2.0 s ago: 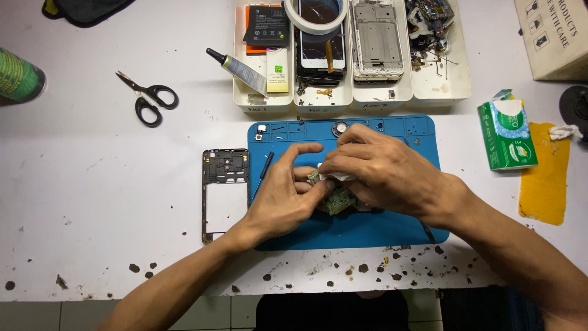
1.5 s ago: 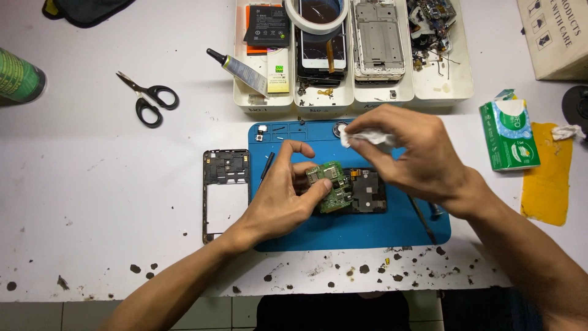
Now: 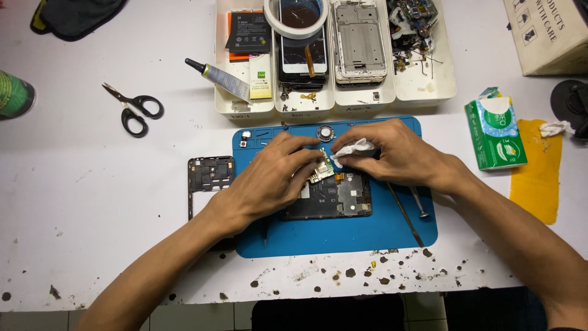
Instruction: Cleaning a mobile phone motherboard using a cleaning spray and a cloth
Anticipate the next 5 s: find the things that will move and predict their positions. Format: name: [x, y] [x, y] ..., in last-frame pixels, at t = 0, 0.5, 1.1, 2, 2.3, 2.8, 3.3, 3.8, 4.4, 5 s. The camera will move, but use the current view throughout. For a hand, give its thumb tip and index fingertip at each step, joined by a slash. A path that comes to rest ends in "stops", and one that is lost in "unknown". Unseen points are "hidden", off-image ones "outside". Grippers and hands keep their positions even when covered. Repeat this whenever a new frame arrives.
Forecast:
crumpled white cleaning tissue: [355, 149] [344, 159] [342, 154] [344, 152] [344, 153] [344, 155] [352, 134] [359, 147] [347, 167] [356, 156]
left hand: [313, 167]/[323, 159] [312, 182]/[316, 166] [311, 180]/[317, 164] [312, 181]/[316, 164] [312, 180]/[317, 164] [313, 181]/[317, 165] [310, 182]/[316, 165] [306, 183]/[316, 169] stops
right hand: [342, 160]/[331, 149] [333, 164]/[323, 158] [332, 163]/[323, 157] [332, 163]/[324, 156] [331, 164]/[324, 158] [332, 164]/[324, 157] [337, 148]/[329, 139] [341, 154]/[334, 144] [335, 169]/[328, 168] [338, 158]/[329, 158]

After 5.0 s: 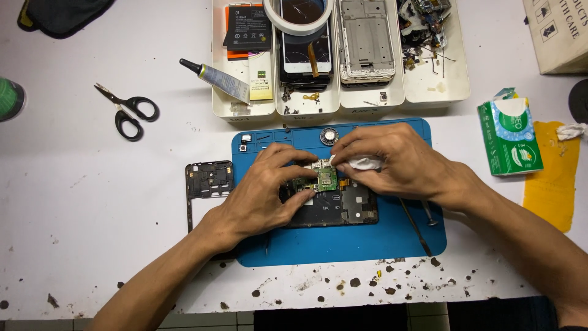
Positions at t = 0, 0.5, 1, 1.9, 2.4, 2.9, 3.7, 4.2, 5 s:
crumpled white cleaning tissue: [362, 163] [348, 171] [350, 167] [360, 162] [352, 167] [341, 167] [339, 169] [340, 169] [374, 159]
left hand: [311, 191]/[319, 177] [310, 190]/[318, 174] [310, 192]/[315, 162] [309, 192]/[316, 164] [312, 192]/[322, 182] [313, 190]/[323, 182] [313, 190]/[323, 183] [313, 190]/[323, 183] [308, 180]/[316, 167]
right hand: [342, 165]/[333, 164] [337, 170]/[327, 165] [333, 167]/[321, 160] [339, 167]/[328, 165] [341, 169]/[328, 167] [349, 173]/[330, 172] [352, 166]/[327, 172] [355, 168]/[329, 168] [359, 162]/[345, 162]

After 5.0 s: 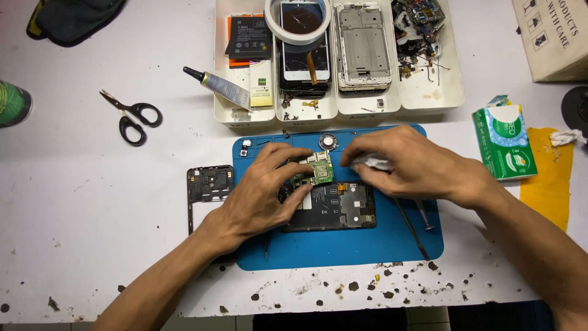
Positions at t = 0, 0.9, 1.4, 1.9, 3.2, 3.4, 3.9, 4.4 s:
green phone motherboard: [311, 171] [314, 175] [317, 181] stops
crumpled white cleaning tissue: [371, 163] [370, 166] [370, 168] [357, 172] [344, 179] [339, 183] [335, 187] [333, 187]
opened black phone body: [329, 207] [329, 229] stops
left hand: [308, 184]/[315, 171] [310, 188]/[317, 177] [315, 200]/[319, 186] [310, 193]/[318, 186] stops
right hand: [356, 166]/[343, 166] [349, 252]/[355, 208] [350, 182]/[342, 156] [335, 175]/[328, 171] [346, 176]/[331, 176] [346, 173]/[333, 177] [340, 173]/[332, 178] [335, 174]/[329, 179]

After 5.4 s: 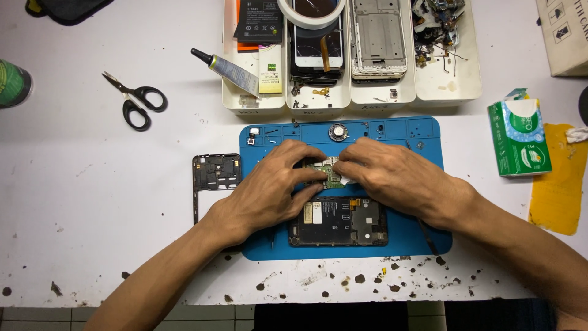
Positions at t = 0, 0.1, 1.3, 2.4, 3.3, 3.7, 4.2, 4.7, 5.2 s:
crumpled white cleaning tissue: [346, 179] [344, 180] [367, 185] [385, 175] [354, 197] [349, 197] [345, 197] [349, 197] [357, 170]
left hand: [319, 185]/[327, 178] [319, 185]/[327, 178] [320, 186]/[327, 178] [305, 172]/[316, 162] [309, 185]/[315, 171] stops
right hand: [353, 165]/[341, 171] [350, 165]/[338, 171] [363, 179]/[346, 177] [368, 177]/[357, 173] [357, 192]/[335, 184] [355, 192]/[334, 184] [353, 193]/[337, 188] [355, 194]/[340, 189] [357, 175]/[337, 167]

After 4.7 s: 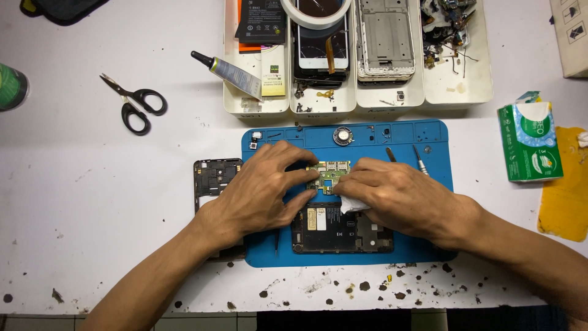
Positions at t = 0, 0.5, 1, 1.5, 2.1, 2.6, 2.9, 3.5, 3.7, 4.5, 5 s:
crumpled white cleaning tissue: [353, 203] [362, 177] [347, 193] [347, 195] [349, 192] [349, 192] [349, 195] [348, 196] [347, 193] [368, 172] [360, 187]
right hand: [359, 200]/[344, 195] [362, 181]/[342, 174] [349, 191]/[325, 182] [348, 191]/[326, 185] [351, 190]/[330, 184] [352, 192]/[331, 184] [355, 191]/[332, 185] [357, 196]/[333, 187] [356, 192]/[333, 185] [349, 179]/[342, 173] [349, 186]/[341, 188]

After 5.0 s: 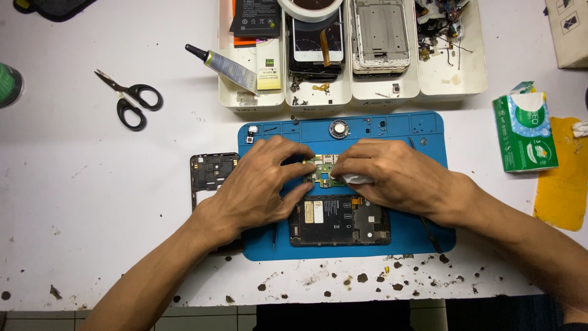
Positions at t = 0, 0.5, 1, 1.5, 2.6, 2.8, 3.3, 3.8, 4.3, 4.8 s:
crumpled white cleaning tissue: [356, 178] [356, 176] [352, 179] [356, 180] [363, 171] [358, 175] [362, 166] [354, 169] [339, 184] [339, 182]
right hand: [345, 178]/[337, 180] [348, 177]/[339, 176] [347, 180]/[335, 178] [349, 178]/[338, 177] [353, 173]/[344, 173] [351, 176]/[342, 176] [356, 165]/[345, 167] [348, 171]/[335, 171] [346, 177]/[329, 176] [345, 177]/[329, 176]

